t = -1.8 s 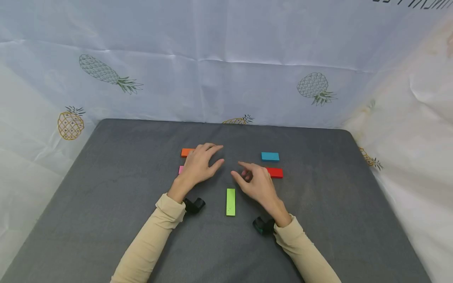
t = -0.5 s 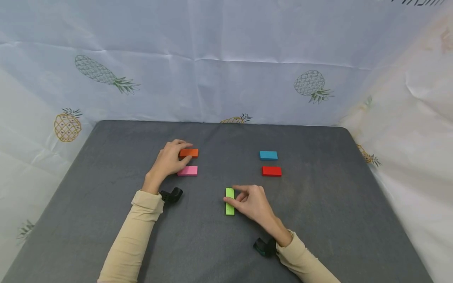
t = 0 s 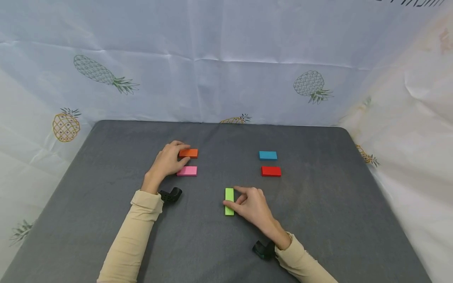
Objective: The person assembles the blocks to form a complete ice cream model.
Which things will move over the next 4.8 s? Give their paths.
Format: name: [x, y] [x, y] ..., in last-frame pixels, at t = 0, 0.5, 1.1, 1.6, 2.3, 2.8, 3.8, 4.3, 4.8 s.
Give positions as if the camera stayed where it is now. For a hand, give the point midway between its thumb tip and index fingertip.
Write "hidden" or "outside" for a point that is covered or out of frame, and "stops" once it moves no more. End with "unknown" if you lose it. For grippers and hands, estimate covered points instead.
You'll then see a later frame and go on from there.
orange block: [188, 153] [188, 153] [188, 153] [190, 153] [204, 155] [214, 158] [227, 169] [229, 174] [229, 177]
left hand: [187, 153] [186, 153] [186, 153] [189, 153] [204, 156] [214, 160] [227, 171] [229, 177] [229, 180]

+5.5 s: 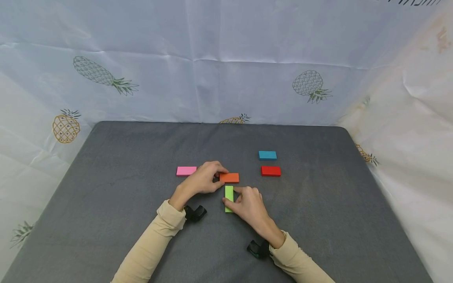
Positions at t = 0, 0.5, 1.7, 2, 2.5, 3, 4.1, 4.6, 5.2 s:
left hand: [226, 180] [226, 182] [226, 184] [226, 184] [226, 184] [226, 183] [219, 178] [202, 170] [188, 170]
right hand: [225, 199] [226, 196] [229, 194] [234, 189] [235, 183] stops

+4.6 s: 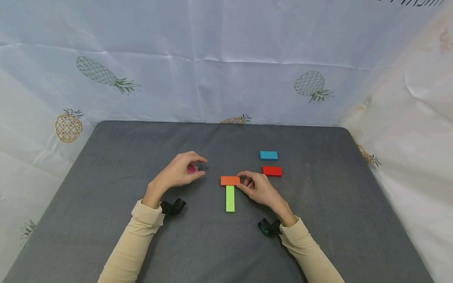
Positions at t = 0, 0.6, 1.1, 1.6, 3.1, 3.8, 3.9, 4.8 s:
pink block: [191, 169] [191, 169] [188, 171] [188, 170] [213, 170] stops
left hand: [204, 170] [189, 170] [184, 173] [184, 172] [210, 173] unknown

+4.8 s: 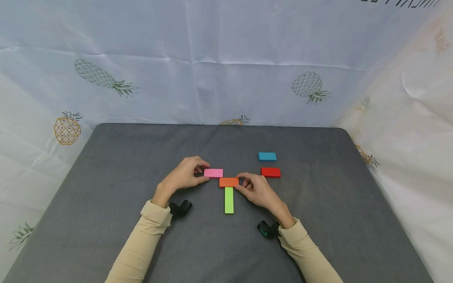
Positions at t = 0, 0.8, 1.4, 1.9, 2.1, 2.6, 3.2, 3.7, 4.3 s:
pink block: [213, 173] [214, 173] [219, 173] [223, 173] [224, 174] [227, 173] stops
left hand: [208, 174] [206, 175] [211, 175] [215, 175] [216, 175] [219, 175] stops

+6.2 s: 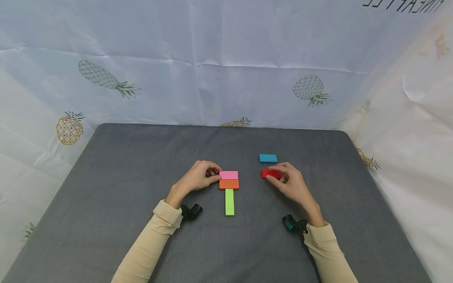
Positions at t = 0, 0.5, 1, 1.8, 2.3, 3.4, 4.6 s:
red block: [271, 174] [271, 174] [271, 174] [270, 173] [267, 171] [249, 167] [245, 168]
right hand: [269, 176] [274, 175] [274, 177] [272, 176] [268, 174] [249, 168] [246, 168]

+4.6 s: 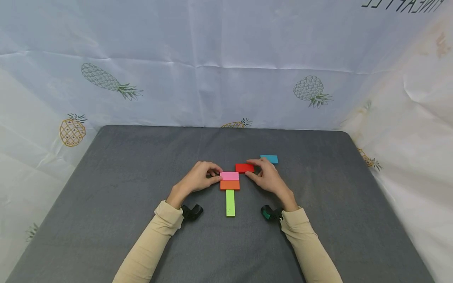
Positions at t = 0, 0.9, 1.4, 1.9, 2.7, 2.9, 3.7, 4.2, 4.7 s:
red block: [245, 168] [242, 168] [238, 168] [236, 168] [232, 168] stops
left hand: [221, 178] [221, 177] [221, 177] [222, 177] [221, 177] [221, 177] [220, 177] [220, 177] [221, 168]
right hand: [247, 169] [249, 170] [244, 169] [243, 169] [240, 169] stops

